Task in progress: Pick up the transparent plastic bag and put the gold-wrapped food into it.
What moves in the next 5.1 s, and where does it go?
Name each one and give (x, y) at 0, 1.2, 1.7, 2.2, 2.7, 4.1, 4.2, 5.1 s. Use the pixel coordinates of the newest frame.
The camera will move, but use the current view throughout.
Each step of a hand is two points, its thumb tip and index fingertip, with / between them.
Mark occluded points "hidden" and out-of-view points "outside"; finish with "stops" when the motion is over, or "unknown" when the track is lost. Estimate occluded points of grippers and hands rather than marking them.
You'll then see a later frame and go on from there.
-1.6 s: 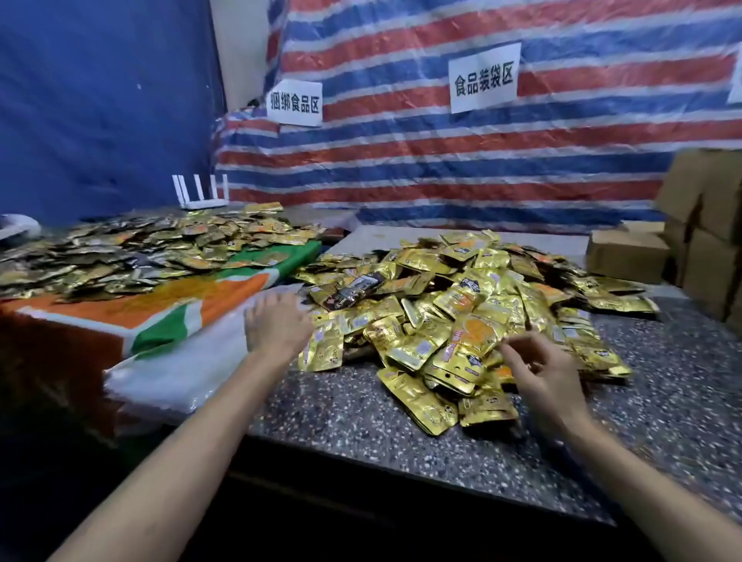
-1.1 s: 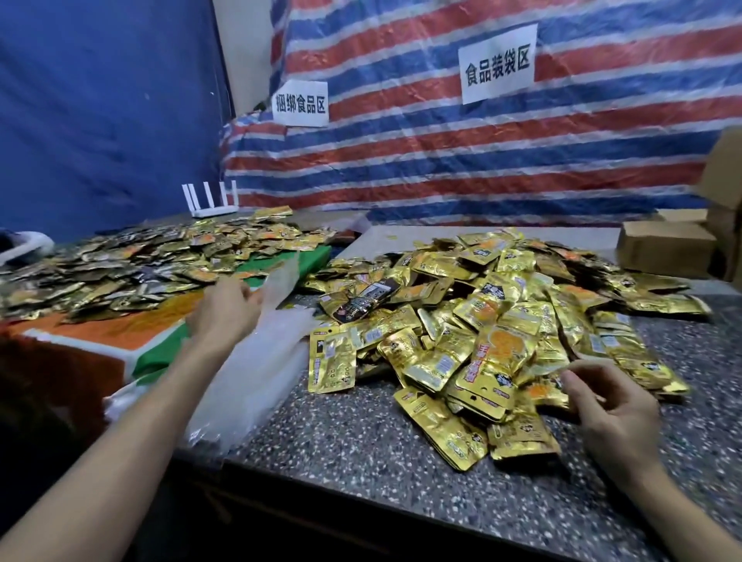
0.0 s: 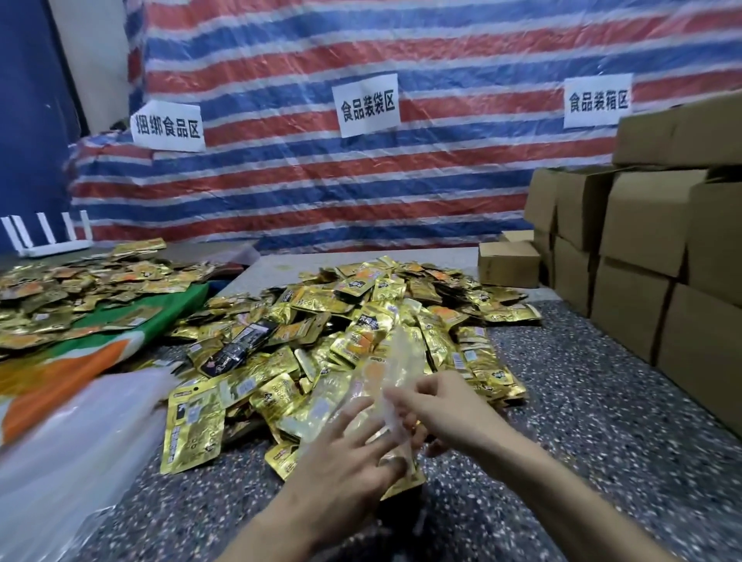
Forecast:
transparent zip bag: (369, 388) (456, 399) (488, 429) (462, 417) (475, 448) (470, 384) (473, 383) (451, 394)
gold food packet bundle: (371, 380) (371, 380) (382, 395) (374, 344) (423, 338) (475, 408) (475, 408) (467, 427)
gold food packet bundle: (407, 475) (407, 475) (407, 475) (407, 475) (407, 475) (400, 460) (400, 457) (409, 269)
left hand: (381, 490)/(398, 473) (391, 325)/(413, 348) (386, 435)/(350, 399) (370, 355)/(350, 309) (432, 324)/(406, 311) (417, 495)/(401, 422) (408, 479)/(400, 413) (387, 245)/(385, 246)
right hand: (383, 385)/(388, 419) (529, 379)/(522, 391) (506, 411)/(501, 414) (464, 418)/(461, 423) (454, 408)/(451, 403) (483, 360)/(483, 349) (489, 358)/(490, 348) (453, 374)/(454, 367)

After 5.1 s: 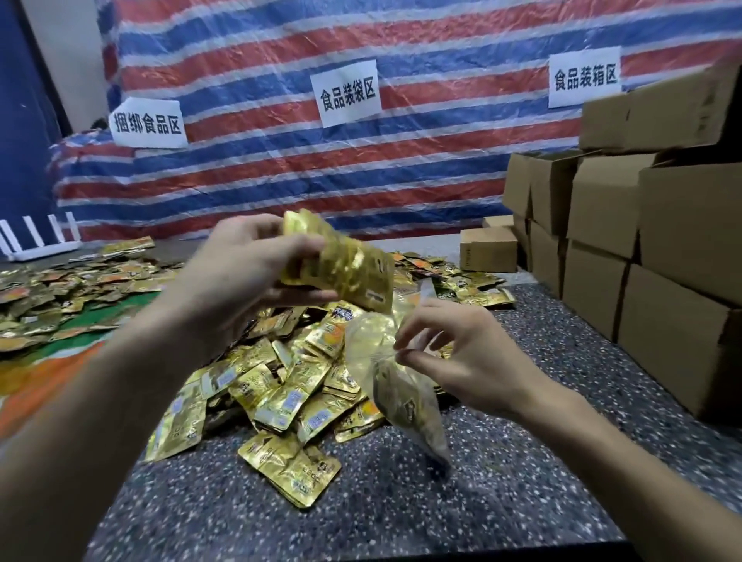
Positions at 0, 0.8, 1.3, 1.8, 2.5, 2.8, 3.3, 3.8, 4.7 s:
transparent zip bag: (394, 377) (400, 419) (405, 394) (383, 389) (381, 400) (372, 400) (365, 412) (368, 409) (393, 409)
gold food packet bundle: (408, 406) (415, 457) (422, 406) (408, 427) (414, 440) (405, 432) (403, 442) (405, 445) (425, 449)
gold food packet bundle: (342, 264) (395, 386) (386, 389) (358, 417) (351, 432) (344, 429) (341, 439) (342, 440) (360, 440)
left hand: (323, 242)/(326, 243) (414, 312)/(414, 322) (388, 329)/(387, 335) (332, 317)/(341, 306) (319, 324)/(313, 304) (335, 327)/(322, 298) (326, 334)/(323, 323) (327, 328)/(327, 331) (319, 324)/(332, 335)
right hand: (397, 359)/(397, 352) (391, 352)/(395, 344) (412, 344)/(428, 325) (463, 320)/(451, 333) (454, 311)/(444, 301) (352, 317)/(346, 284) (317, 325)/(324, 326) (322, 322)/(325, 325) (444, 328)/(444, 332)

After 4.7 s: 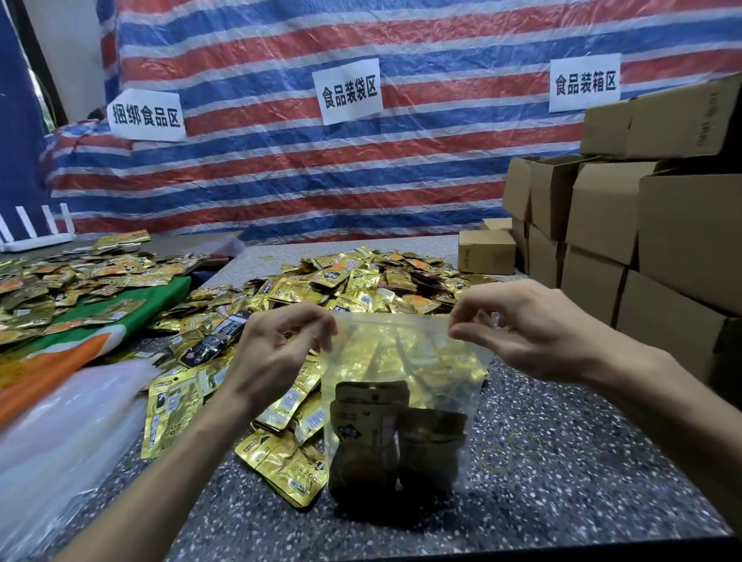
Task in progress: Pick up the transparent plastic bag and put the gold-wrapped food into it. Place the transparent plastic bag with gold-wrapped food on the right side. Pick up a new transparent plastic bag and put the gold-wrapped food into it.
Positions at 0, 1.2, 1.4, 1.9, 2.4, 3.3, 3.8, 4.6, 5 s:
transparent zip bag: (400, 411) (499, 321) (521, 275) (529, 351) (482, 366) stops
gold food packet bundle: (431, 452) (518, 360) (549, 306) (526, 334) (490, 343) stops
gold food packet bundle: (366, 443) (467, 339) (506, 293) (494, 334) hidden hidden hidden hidden hidden
transparent zip bag: hidden hidden hidden hidden hidden (287, 418) (350, 426) (347, 440) (365, 417)
gold food packet bundle: (282, 466) (282, 466) (282, 466) (282, 466) (282, 466) (282, 466) (282, 466) (282, 466) (299, 474)
left hand: (323, 324)/(335, 336) (438, 322)/(432, 289) (425, 340)/(425, 321) (393, 362)/(396, 343) (110, 406)/(94, 404) (304, 456)/(315, 432) (307, 422)/(350, 419) (301, 376)/(306, 399) (262, 485)/(315, 436)
right hand: (449, 330)/(448, 334) (533, 297)/(505, 296) (573, 256)/(543, 248) (508, 379)/(488, 351) (408, 390)/(399, 383) (352, 333)/(331, 378) (372, 400)/(383, 411) (415, 386)/(385, 408) (410, 397)/(409, 404)

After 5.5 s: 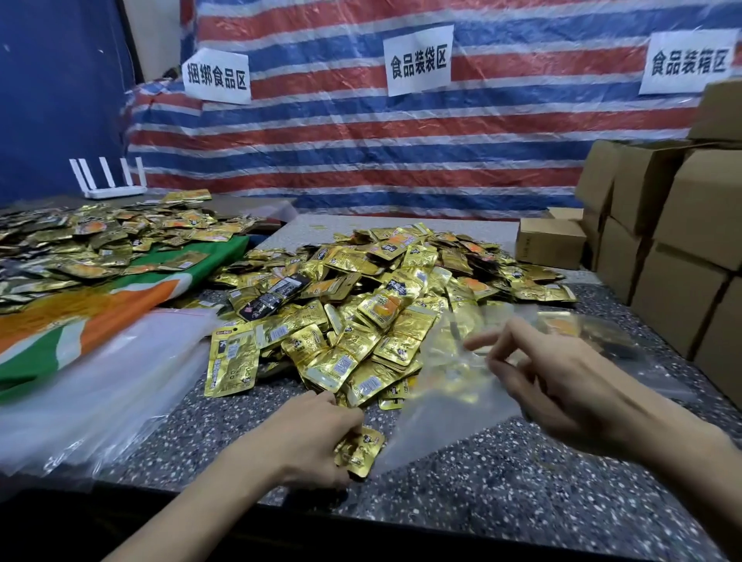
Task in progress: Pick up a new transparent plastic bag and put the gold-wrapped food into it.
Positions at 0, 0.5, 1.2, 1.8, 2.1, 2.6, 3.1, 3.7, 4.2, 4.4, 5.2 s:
transparent zip bag: (458, 388) (462, 374) (446, 391) (433, 386) (441, 353) (458, 357) (442, 354) (416, 369) (421, 387) (431, 392) (466, 393)
gold food packet bundle: (354, 446) (315, 381) (424, 333) (422, 407) (425, 414) (443, 413) (432, 411) (415, 416) (411, 422) (419, 426) (458, 422)
gold food packet bundle: (342, 358) (342, 358) (342, 358) (342, 358) (342, 358) (352, 349) (336, 321) (397, 304) (433, 286) (437, 302) (481, 449)
left hand: (357, 472)/(356, 436) (332, 343)/(317, 342) (454, 302)/(432, 309) (440, 368)/(429, 319) (420, 293)/(408, 270) (353, 373)/(330, 369) (339, 313)/(323, 311) (402, 295)/(382, 276) (442, 291)/(432, 277) (459, 297)/(434, 298) (408, 309)/(418, 318)
right hand: (488, 370)/(498, 367) (485, 394)/(481, 380) (451, 366)/(458, 371) (462, 372)/(473, 367) (490, 352)/(475, 334) (497, 350)/(480, 344) (475, 334)/(457, 332) (451, 345)/(431, 340) (437, 343)/(437, 339) (451, 343)/(439, 335) (483, 333)/(506, 333)

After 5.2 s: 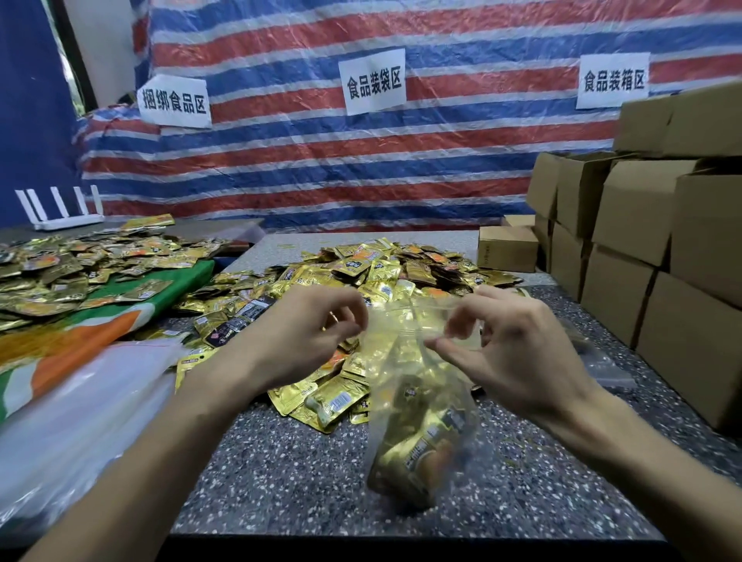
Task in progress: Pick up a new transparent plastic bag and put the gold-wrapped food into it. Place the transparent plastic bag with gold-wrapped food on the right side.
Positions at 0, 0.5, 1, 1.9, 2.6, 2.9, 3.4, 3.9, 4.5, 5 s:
transparent zip bag: (417, 400) (390, 395) (395, 395) (414, 408) (419, 413) (420, 402) (417, 392) (420, 389) (360, 381) (463, 394)
gold food packet bundle: (400, 429) (376, 418) (386, 418) (403, 444) (408, 449) (409, 446) (411, 432) (414, 429) (330, 421) (460, 419)
gold food packet bundle: (427, 452) (381, 456) (389, 456) (409, 461) (412, 467) (413, 463) (420, 453) (419, 450) (332, 438) (462, 440)
left hand: (361, 325)/(369, 333) (346, 315)/(356, 302) (323, 314)/(323, 316) (363, 327)/(359, 334) (370, 332)/(372, 355) (372, 323)/(376, 343) (354, 309)/(360, 328) (347, 312)/(353, 329) (345, 317)/(352, 327) (453, 315)/(454, 302)
right hand: (428, 343)/(449, 341) (465, 350)/(459, 347) (469, 332)/(459, 310) (366, 333)/(367, 336) (371, 330)/(374, 332) (403, 331)/(405, 331) (457, 337)/(453, 338) (499, 341)/(496, 344) (481, 408)/(475, 363) (463, 364)/(452, 364)

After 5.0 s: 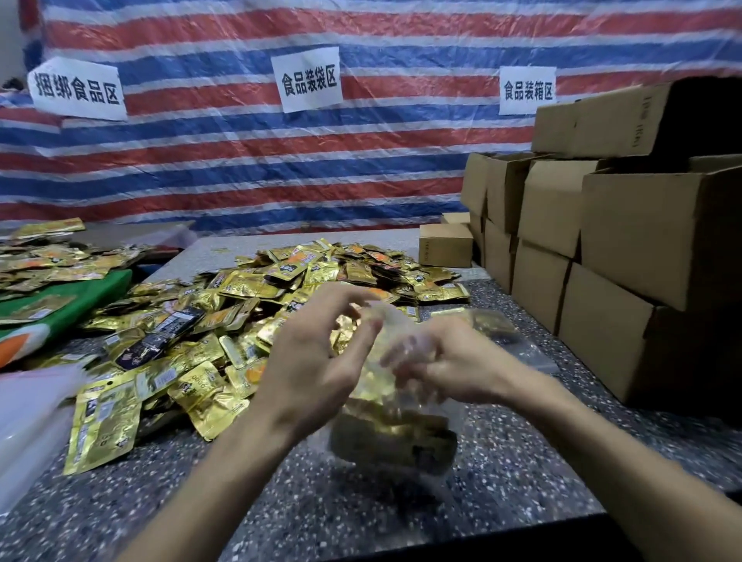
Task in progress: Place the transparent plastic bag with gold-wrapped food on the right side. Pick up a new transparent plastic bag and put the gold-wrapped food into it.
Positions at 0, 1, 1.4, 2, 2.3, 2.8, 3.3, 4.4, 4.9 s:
transparent zip bag: (394, 400) (453, 324) stops
transparent zip bag: hidden hidden hidden outside (85, 354) (243, 445) (236, 503) (305, 476) (350, 427)
left hand: (378, 319)/(380, 304) (278, 378)/(278, 363) outside outside (79, 401)/(109, 383) (259, 522)/(300, 486) (266, 500)/(291, 481) (287, 441)/(272, 450) (311, 362)/(299, 378)
right hand: (397, 367)/(385, 368) (336, 397)/(330, 388) (290, 464)/(285, 456) (300, 458)/(298, 455) (296, 457)/(296, 451) (285, 448)/(298, 469) (293, 498)/(299, 508) (379, 447)/(382, 418) (413, 408)/(413, 418)

